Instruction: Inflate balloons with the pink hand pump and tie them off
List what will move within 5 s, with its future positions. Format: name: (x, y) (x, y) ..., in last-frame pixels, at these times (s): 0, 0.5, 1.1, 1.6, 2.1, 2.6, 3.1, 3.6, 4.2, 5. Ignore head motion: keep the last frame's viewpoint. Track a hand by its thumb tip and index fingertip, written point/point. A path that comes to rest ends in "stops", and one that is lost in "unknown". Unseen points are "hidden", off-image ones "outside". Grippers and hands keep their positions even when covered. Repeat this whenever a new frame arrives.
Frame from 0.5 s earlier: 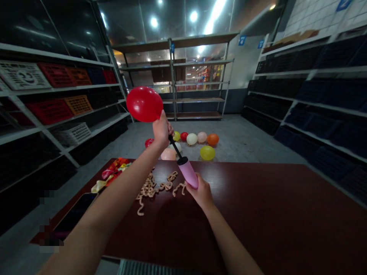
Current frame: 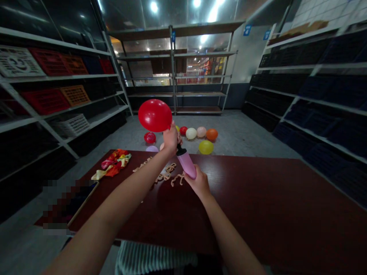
red balloon: (155, 115) (103, 137) (94, 139) (127, 135) (78, 161) (70, 141) (128, 143) (85, 160) (76, 144) (104, 156)
pink hand pump: (185, 160) (169, 168) (175, 169) (180, 167) (165, 177) (172, 174) (177, 169) (163, 179) (169, 174) (167, 173)
left hand: (172, 118)/(174, 133) (124, 131)/(130, 141) (117, 134)/(129, 141) (146, 137)/(158, 144) (110, 149)/(118, 159) (98, 134)/(113, 144) (147, 139)/(156, 149) (111, 150)/(118, 159) (104, 136)/(113, 146) (127, 146)/(133, 155)
right hand: (185, 172)/(189, 167) (178, 179)/(182, 169) (184, 177)/(189, 168) (184, 176)/(190, 167) (176, 184)/(181, 173) (179, 182)/(184, 173) (182, 180)/(188, 171) (174, 186)/(180, 176) (177, 182)/(183, 173) (175, 182)/(181, 173)

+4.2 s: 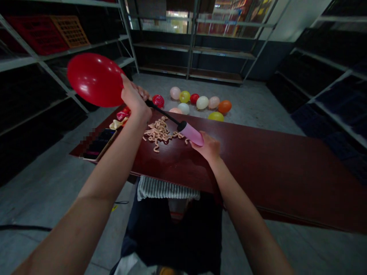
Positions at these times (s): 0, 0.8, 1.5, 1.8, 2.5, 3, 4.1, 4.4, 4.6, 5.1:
red balloon: (96, 79) (123, 103) (92, 42) (167, 56) (103, 84) (108, 22) (84, 84) (74, 51) (99, 8) (171, 56)
pink hand pump: (187, 131) (184, 131) (191, 126) (202, 123) (181, 131) (190, 125) (179, 132) (180, 129) (191, 123) (200, 121)
left hand: (123, 77)/(134, 91) (146, 97)/(153, 107) (130, 49)/(143, 72) (189, 63)/(190, 85) (127, 81)/(138, 96) (145, 41)/(153, 65) (114, 80)/(124, 93) (110, 55)/(122, 74) (140, 24)/(152, 52) (191, 64)/(194, 86)
right hand: (192, 141)/(198, 134) (189, 141)/(196, 134) (192, 139)/(199, 132) (197, 135)/(205, 131) (187, 142)/(193, 135) (189, 139)/(195, 132) (185, 143)/(191, 134) (184, 141)/(190, 132) (189, 138)/(195, 131) (195, 133)/(201, 129)

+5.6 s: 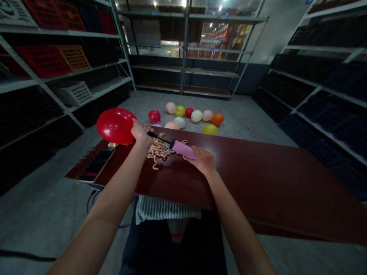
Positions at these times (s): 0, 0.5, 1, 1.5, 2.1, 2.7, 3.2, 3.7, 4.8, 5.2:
red balloon: (116, 126) (85, 89) (154, 89) (119, 107) (66, 114) (145, 59) (125, 104) (71, 119) (152, 89) (113, 118)
pink hand pump: (179, 147) (184, 146) (193, 142) (184, 144) (176, 151) (196, 142) (183, 146) (174, 152) (192, 141) (179, 147)
left hand: (134, 118)/(140, 127) (122, 92)/(131, 107) (176, 100)/(181, 116) (153, 109)/(160, 122) (104, 106)/(114, 120) (177, 86)/(181, 105) (155, 111)/(160, 124) (108, 112)/(115, 125) (175, 95)/(181, 111) (132, 111)/(142, 122)
right hand: (185, 157)/(191, 148) (187, 156)/(193, 148) (192, 153)/(197, 148) (187, 155)/(192, 146) (183, 161)/(187, 150) (191, 153)/(196, 149) (186, 157)/(191, 149) (181, 161)/(186, 151) (190, 152)/(195, 147) (184, 158)/(189, 149)

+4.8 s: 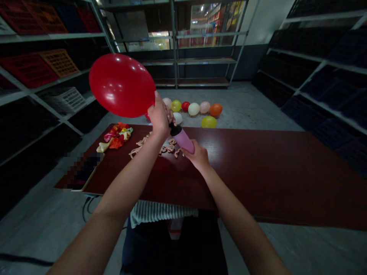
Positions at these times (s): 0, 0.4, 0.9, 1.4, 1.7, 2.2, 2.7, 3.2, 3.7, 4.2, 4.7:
red balloon: (122, 85) (88, 123) (29, 84) (141, 57) (142, 74) (78, 107) (25, 66) (141, 39) (126, 97) (64, 122) (51, 49)
pink hand pump: (181, 137) (168, 145) (166, 143) (185, 134) (184, 135) (168, 144) (168, 142) (190, 132) (188, 134) (174, 146) (186, 138)
left hand: (151, 89)/(162, 106) (109, 112)/(122, 123) (72, 80)/(90, 100) (166, 71)/(170, 94) (162, 82)/(168, 105) (107, 102)/(123, 117) (74, 71)/(94, 96) (171, 58)/(176, 83) (155, 95)/(166, 108) (98, 111)/(110, 123) (119, 60)/(133, 87)
right hand: (181, 149)/(187, 143) (175, 155)/(181, 145) (174, 154)/(179, 144) (183, 146)/(188, 142) (182, 147)/(187, 142) (176, 155)/(180, 144) (176, 154)/(179, 144) (186, 143)/(192, 140) (188, 144)/(197, 138) (182, 152)/(189, 144) (187, 147)/(195, 143)

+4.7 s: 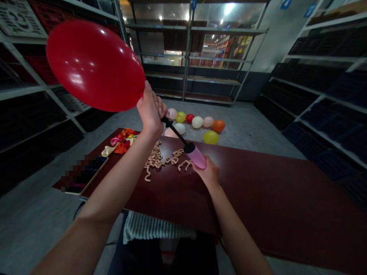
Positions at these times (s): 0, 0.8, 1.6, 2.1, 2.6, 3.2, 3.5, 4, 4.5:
red balloon: (95, 66) (136, 93) (67, 109) (135, 77) (140, 115) (77, 117) (64, 81) (162, 82) (136, 96)
pink hand pump: (194, 154) (192, 152) (179, 159) (195, 151) (187, 153) (176, 161) (183, 157) (196, 149) (186, 153)
left hand: (147, 79)/(154, 102) (172, 112)/(174, 126) (113, 107)/(118, 121) (167, 94)/(172, 109) (165, 118)/(168, 129) (117, 115)/(119, 127) (122, 95)/(128, 112) (185, 101)/(187, 118) (168, 116)/(167, 128)
right hand: (192, 162)/(200, 158) (192, 161)/(198, 156) (184, 167)/(192, 159) (193, 160)/(200, 157) (188, 162)/(197, 157) (182, 168)/(191, 161) (186, 166)/(193, 159) (192, 159)/(199, 156) (188, 164)/(194, 157)

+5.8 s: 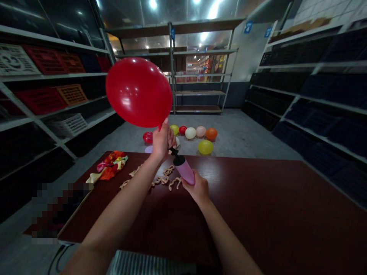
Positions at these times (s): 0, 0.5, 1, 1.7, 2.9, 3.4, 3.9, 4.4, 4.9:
red balloon: (139, 92) (133, 105) (59, 107) (133, 83) (61, 130) (117, 93) (140, 116) (82, 142) (51, 111)
pink hand pump: (183, 168) (179, 168) (168, 178) (184, 167) (167, 173) (186, 165) (185, 164) (167, 175) (171, 175)
left hand: (168, 114)/(167, 135) (164, 126)/(166, 145) (109, 118)/(122, 140) (166, 110)/(167, 130) (103, 127)/(104, 140) (148, 103)/(155, 119) (168, 124)/(169, 140) (121, 139)/(121, 149) (111, 117)/(118, 135)
right hand: (183, 178)/(187, 174) (181, 178)/(185, 173) (179, 185)/(182, 176) (183, 177)/(188, 175) (181, 180)/(182, 172) (186, 175)/(192, 168) (186, 174)/(191, 169) (179, 182)/(182, 176) (180, 184)/(183, 177)

